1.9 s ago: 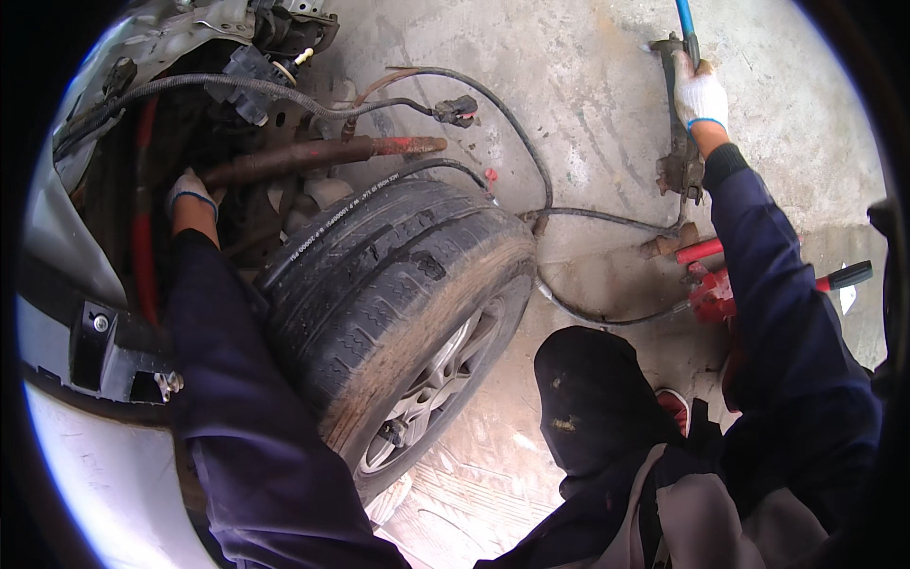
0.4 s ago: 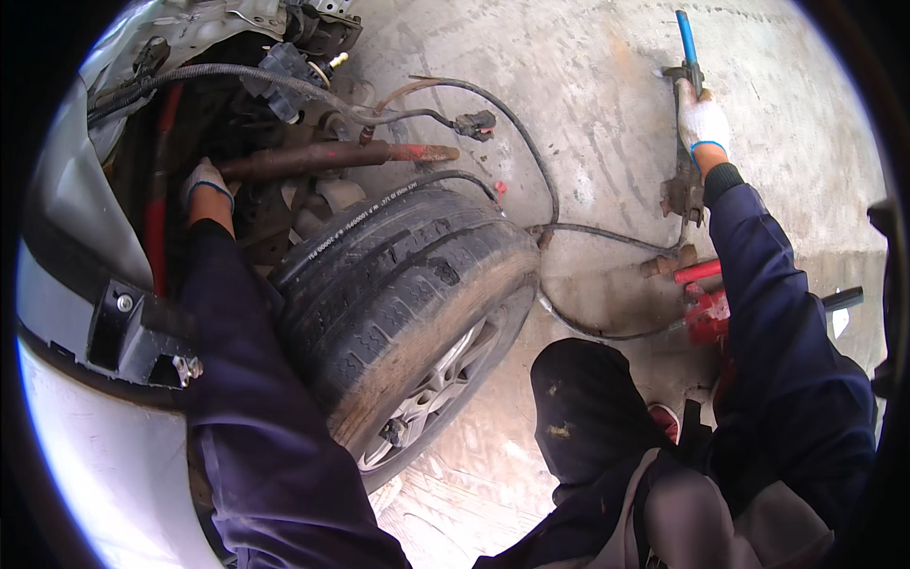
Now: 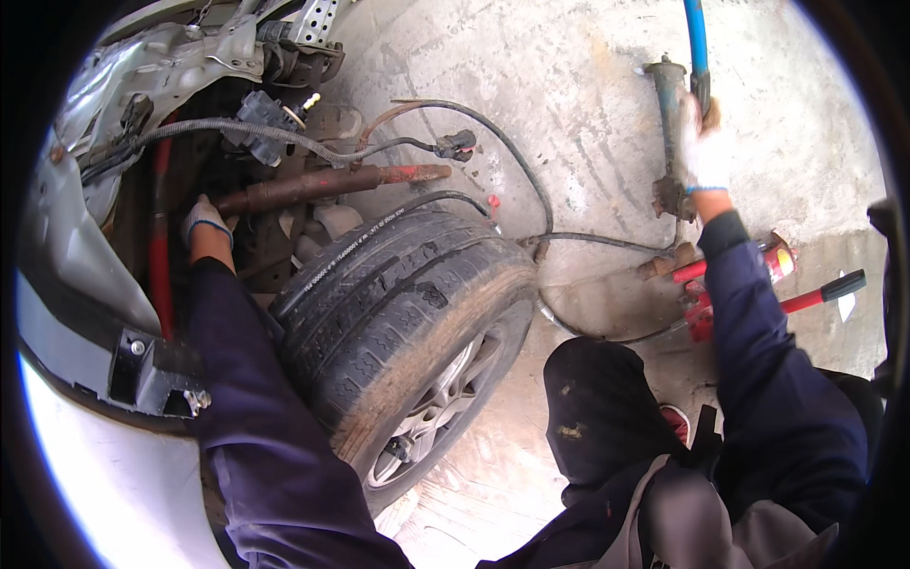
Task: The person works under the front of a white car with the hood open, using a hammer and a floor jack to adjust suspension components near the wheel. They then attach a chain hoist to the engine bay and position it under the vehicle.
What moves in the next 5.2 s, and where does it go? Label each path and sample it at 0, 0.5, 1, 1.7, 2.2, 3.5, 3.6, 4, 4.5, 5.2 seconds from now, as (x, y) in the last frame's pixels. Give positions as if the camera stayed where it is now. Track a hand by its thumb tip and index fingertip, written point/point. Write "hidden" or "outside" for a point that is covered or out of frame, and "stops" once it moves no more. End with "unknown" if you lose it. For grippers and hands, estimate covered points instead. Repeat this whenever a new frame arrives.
hydraulic hand pump with blue handle: (691, 102) (674, 116) (685, 104) (692, 102) (678, 105) (690, 108) (685, 102) (682, 112) (681, 99) (691, 94)
right hand: (681, 99)/(688, 94) (660, 74)/(679, 87) (678, 88)/(687, 90) (677, 100)/(685, 97) (660, 73)/(678, 86) (669, 97)/(689, 94) (669, 90)/(695, 91) (663, 82)/(686, 92) (664, 84)/(685, 86) (663, 68)/(678, 67)

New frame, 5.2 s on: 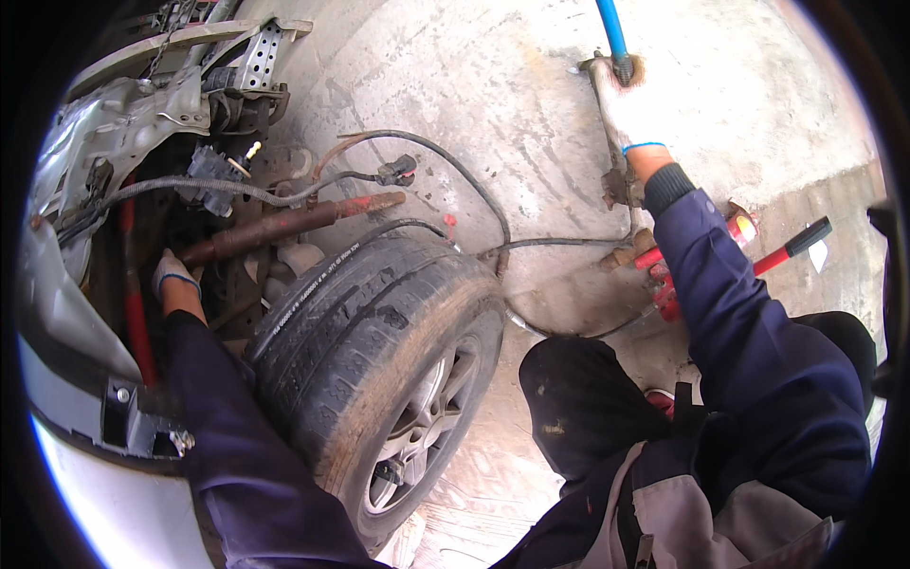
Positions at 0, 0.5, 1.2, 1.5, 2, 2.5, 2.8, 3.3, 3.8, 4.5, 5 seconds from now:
hydraulic hand pump with blue handle: (620, 83) (611, 94) (615, 94) (608, 93) (610, 99) (614, 105) stops
left hand: (163, 246)/(172, 253) (162, 248)/(169, 258) (162, 249)/(171, 257) (170, 246)/(177, 255) (181, 245)/(191, 247) (340, 227)/(324, 230) unknown
right hand: (594, 63)/(610, 58) (590, 62)/(604, 51) (596, 57)/(611, 44) (592, 61)/(607, 34) (604, 89)/(609, 61) (827, 331)/(827, 329) (832, 439)/(829, 443) unknown

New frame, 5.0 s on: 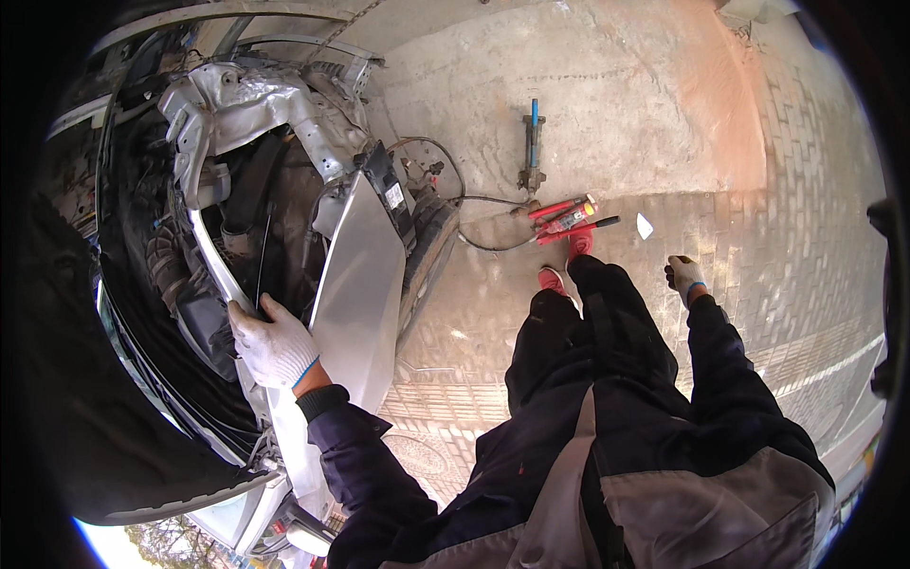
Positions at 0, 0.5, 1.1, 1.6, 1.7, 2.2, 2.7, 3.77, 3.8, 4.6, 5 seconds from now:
left hand: (263, 298)/(231, 305) (266, 294)/(238, 301) (270, 288)/(256, 303) (272, 285)/(263, 298) (272, 284)/(264, 297) (267, 294)/(248, 302) (266, 310)/(252, 316) (528, 13)/(530, 16) (526, 4)/(529, 6) outside outside
right hand: (669, 256)/(667, 259) (662, 248)/(662, 251) (667, 281)/(665, 282) (674, 293)/(673, 294) (674, 288)/(674, 291) (690, 235)/(687, 238) (737, 146)/(735, 153) outside outside outside outside

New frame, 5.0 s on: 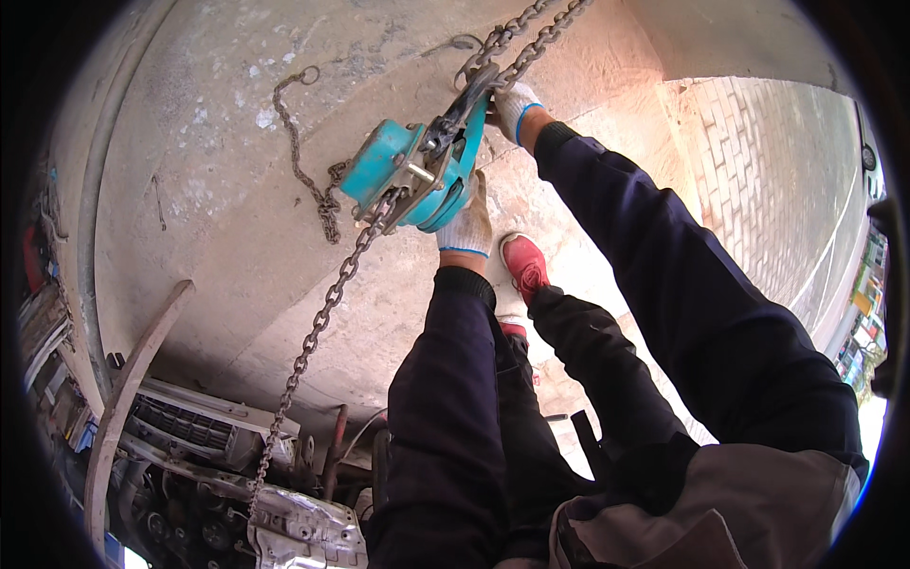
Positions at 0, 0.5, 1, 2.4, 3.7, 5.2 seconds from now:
teal lever chain hoist: (412, 174) (408, 173) (218, 348) (392, 170) (393, 139) (529, 23)
left hand: (477, 181)/(475, 156) (543, 207)/(537, 189) (539, 254)/(544, 193) (587, 158)/(577, 151) (575, 143)/(564, 133) (401, 170)/(382, 141)
right hand: (484, 83)/(481, 83) (595, 44)/(568, 50) (507, 262)/(512, 266) (589, 108)/(580, 123) (568, 81)/(559, 96) (627, 134)/(601, 154)

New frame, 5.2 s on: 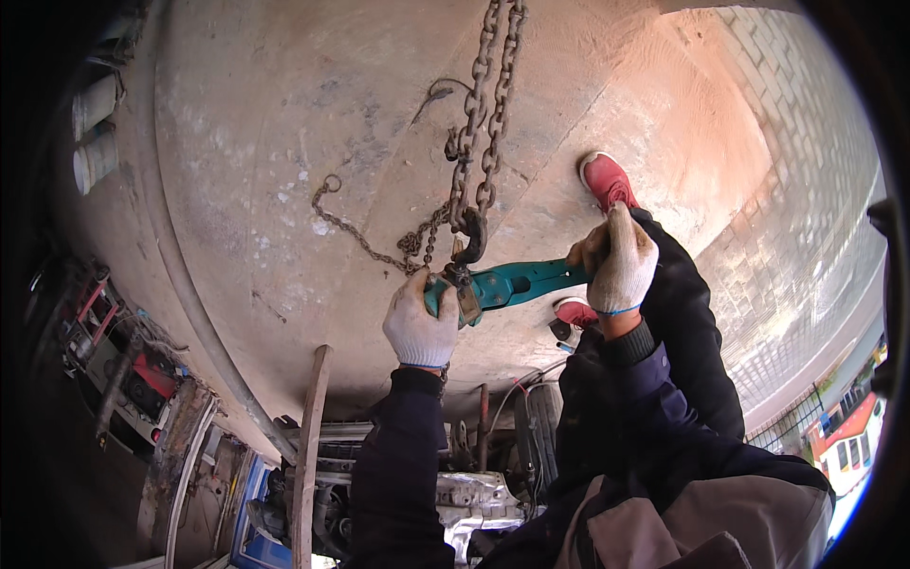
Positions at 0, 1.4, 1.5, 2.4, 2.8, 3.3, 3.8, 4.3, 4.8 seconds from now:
teal lever chain hoist: (458, 294) (462, 303) (459, 301) (467, 315) (462, 305) (463, 288) (468, 317) (462, 302) (462, 291)
left hand: (448, 292)/(424, 273) (436, 275)/(425, 268) (439, 278)/(428, 269) (431, 263)/(420, 259) (440, 273)/(428, 269) (449, 281)/(431, 273) (430, 264)/(421, 262) (443, 277)/(430, 270) (449, 283)/(431, 276)
right hand: (619, 202)/(597, 237) (618, 240)/(592, 268) (607, 202)/(585, 237) (626, 284)/(590, 299) (635, 243)/(604, 271) (551, 102)/(536, 133) (618, 325)/(586, 332) (637, 208)/(606, 238) (553, 113)/(548, 143)

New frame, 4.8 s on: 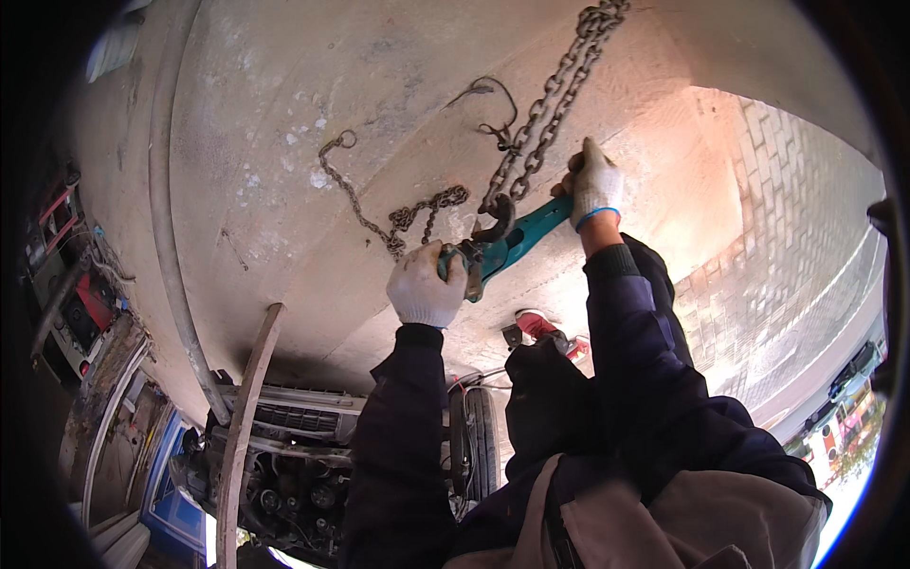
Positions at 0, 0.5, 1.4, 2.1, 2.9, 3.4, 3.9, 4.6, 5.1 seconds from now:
teal lever chain hoist: (466, 267) (472, 289) (467, 266) (453, 240) (441, 298) (444, 282) (451, 274) (438, 288) (451, 270)
left hand: (454, 258)/(438, 248) (443, 237)/(429, 234) (454, 257)/(437, 244) (511, 415)/(488, 404) (474, 413)/(453, 408) (452, 355)/(461, 357) (454, 374)/(469, 378) (519, 362)/(529, 367) (438, 354)/(451, 348)
right hand: (588, 139)/(576, 161) (594, 333)/(568, 339) (623, 190)/(603, 212) (574, 260)/(581, 277) (454, 328)/(461, 335) (454, 346)/(450, 363) (462, 364)/(456, 383) (514, 352)/(508, 374) (442, 346)/(432, 362)

